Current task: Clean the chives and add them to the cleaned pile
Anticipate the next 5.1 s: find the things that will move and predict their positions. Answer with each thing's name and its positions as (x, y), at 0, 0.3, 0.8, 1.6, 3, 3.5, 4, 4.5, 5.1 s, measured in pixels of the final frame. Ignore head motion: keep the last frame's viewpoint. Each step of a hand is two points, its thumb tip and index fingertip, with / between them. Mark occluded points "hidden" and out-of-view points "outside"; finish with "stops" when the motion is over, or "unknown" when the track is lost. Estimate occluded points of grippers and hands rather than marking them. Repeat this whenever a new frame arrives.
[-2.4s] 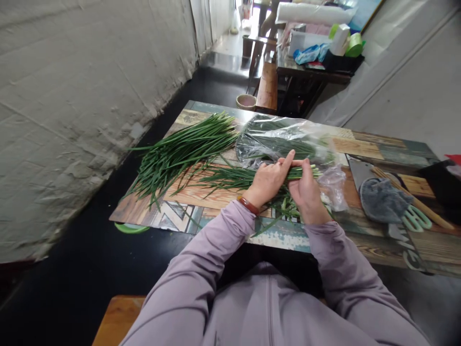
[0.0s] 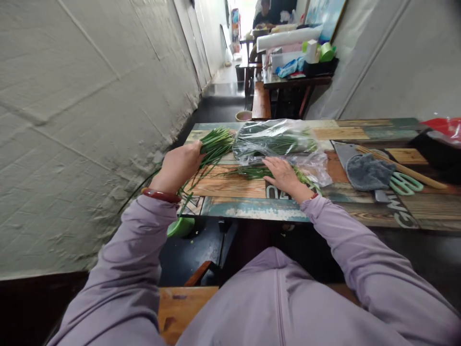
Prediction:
thick bundle of chives: hidden hidden hidden hidden (271, 150) (271, 152) (275, 159) (277, 162) (277, 164)
left hand: (204, 156)/(199, 153) (202, 145)/(198, 141) (222, 152)/(213, 140) (267, 157)/(269, 158) (263, 155)/(264, 141) (271, 155)/(271, 146) (282, 167)/(288, 148) (281, 170)/(288, 159) (283, 174)/(289, 159)
right hand: (265, 177)/(262, 161) (266, 177)/(261, 171) (265, 177)/(262, 174) (271, 163)/(270, 164) unknown

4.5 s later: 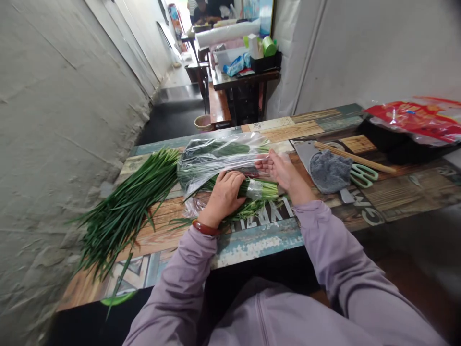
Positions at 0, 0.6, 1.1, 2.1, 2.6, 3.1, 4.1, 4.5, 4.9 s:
thick bundle of chives: (236, 186) (238, 188) (238, 186) (231, 173) (219, 167) (229, 177) (232, 179) stops
clear plastic bag: (224, 157) (221, 159) (221, 157) (214, 153) (212, 152) (213, 158) stops
strip of clear plastic wrap: (254, 189) (256, 190) (255, 186) (241, 169) (226, 163) (247, 170) (249, 174) (248, 180) (248, 181)
single chive leaf: hidden hidden hidden hidden hidden hidden (272, 159) (263, 163) (256, 167)
left hand: (243, 195)/(247, 181) (246, 199)/(249, 180) (245, 195)/(244, 169) (239, 185)/(215, 152) (231, 179)/(212, 158) (239, 184)/(234, 165) (240, 188)/(235, 165) (238, 189)/(235, 169) (233, 192)/(236, 171)

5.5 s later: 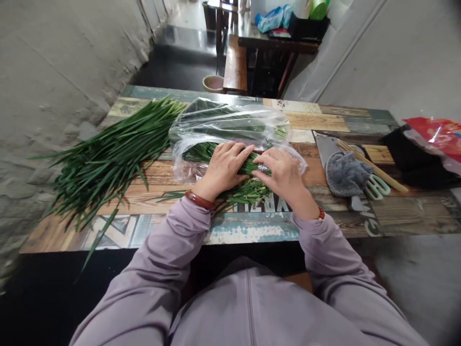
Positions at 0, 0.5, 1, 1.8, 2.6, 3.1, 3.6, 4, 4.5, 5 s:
thick bundle of chives: (240, 160) (240, 161) (241, 165) (237, 149) (237, 156) (234, 152) (236, 152) (230, 146) (235, 161) (230, 145)
strip of clear plastic wrap: (264, 164) (264, 167) (265, 171) (257, 149) (285, 162) (278, 168) (284, 172) (288, 165) (287, 164) (287, 168)
single chive leaf: (273, 148) (270, 148) (286, 157) hidden hidden hidden (269, 230) (313, 204) (283, 146) (275, 168)
left hand: (249, 175)/(255, 147) (248, 177)/(255, 147) (244, 176)/(254, 156) (243, 161)/(243, 132) (246, 167)/(250, 144) (242, 163)/(245, 138) (240, 163)/(245, 137) (237, 159)/(239, 134) (242, 174)/(251, 151) (237, 158)/(237, 132)
right hand: (254, 169)/(254, 165) (274, 151)/(273, 157) (291, 139)/(287, 147) (276, 166)/(274, 167) (303, 139)/(295, 129) (261, 186)/(256, 192) (263, 196)/(266, 207) (275, 176)/(286, 186) (303, 135)/(298, 149) (312, 137)/(309, 143)

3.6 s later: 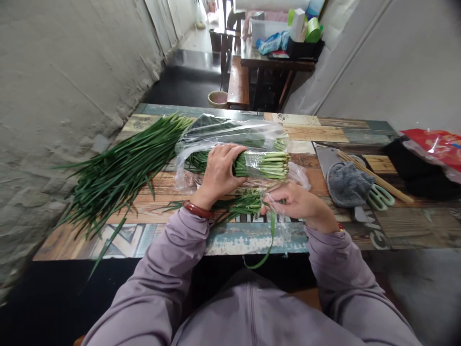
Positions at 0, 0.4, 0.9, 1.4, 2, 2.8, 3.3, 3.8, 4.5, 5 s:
thick bundle of chives: (239, 163) (234, 158) (238, 172) (234, 157) (234, 156) (240, 167) (236, 162) (235, 163) (231, 156) (233, 163)
strip of clear plastic wrap: (285, 183) (289, 176) (288, 175) (288, 178) (286, 170) (290, 173) (293, 172) (293, 174) (287, 176) (295, 189)
single chive leaf: (271, 240) (314, 214) (283, 157) (276, 179) hidden hidden hidden hidden hidden hidden
left hand: (243, 174)/(247, 150) (240, 171)/(242, 147) (245, 184)/(253, 162) (240, 169)/(240, 145) (242, 167)/(240, 144) (248, 180)/(254, 156) (241, 174)/(247, 151) (242, 174)/(246, 152) (238, 168)/(239, 144) (242, 173)/(244, 150)
right hand: (265, 206)/(268, 217) (276, 186)/(287, 196) (302, 148)/(298, 160) (311, 149)/(309, 155) (260, 177)/(258, 167) (307, 157)/(286, 150) (316, 150)/(301, 150) (329, 150)/(314, 162) (298, 160)/(291, 158) (331, 210)/(326, 214)

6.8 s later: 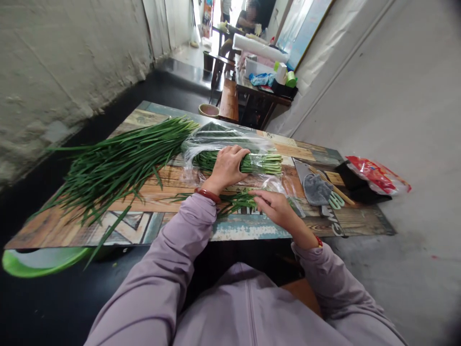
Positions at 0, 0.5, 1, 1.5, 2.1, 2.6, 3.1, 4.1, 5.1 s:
strip of clear plastic wrap: (277, 187) (294, 179) (294, 197) (298, 197) (287, 188) (293, 190) (288, 187) (291, 179) (291, 179)
left hand: (246, 171)/(250, 154) (247, 174)/(251, 157) (245, 172)/(250, 155) (246, 175)/(251, 158) (246, 176)/(252, 160) (247, 179)/(253, 164) (247, 178)/(255, 161) (250, 178)/(256, 160) (247, 183)/(255, 161)
right hand: (255, 201)/(247, 196) (326, 162)/(320, 155) (312, 194)/(309, 200) (337, 186)/(333, 186) (294, 182)/(286, 181) (304, 192)/(302, 191) (289, 197)/(289, 186) (269, 203)/(266, 189) (266, 199)/(266, 190)

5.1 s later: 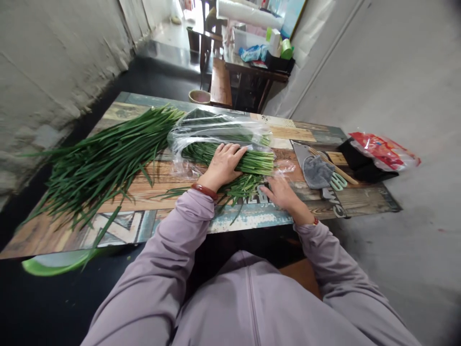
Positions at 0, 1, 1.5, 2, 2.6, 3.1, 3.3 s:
thick bundle of chives: (231, 158) (231, 154) (240, 152) (236, 151) stops
left hand: (241, 172)/(248, 149) (240, 170)/(243, 147) (238, 167)/(242, 145) (242, 169)/(244, 166) (237, 169)/(236, 170) (238, 177)/(238, 180) (244, 164)/(245, 167)
right hand: (263, 187)/(262, 178) (260, 163)/(258, 146) (268, 154)/(265, 140) (283, 145)/(275, 142) (259, 163)/(259, 170) (257, 170)/(256, 170) (260, 165)/(258, 166)

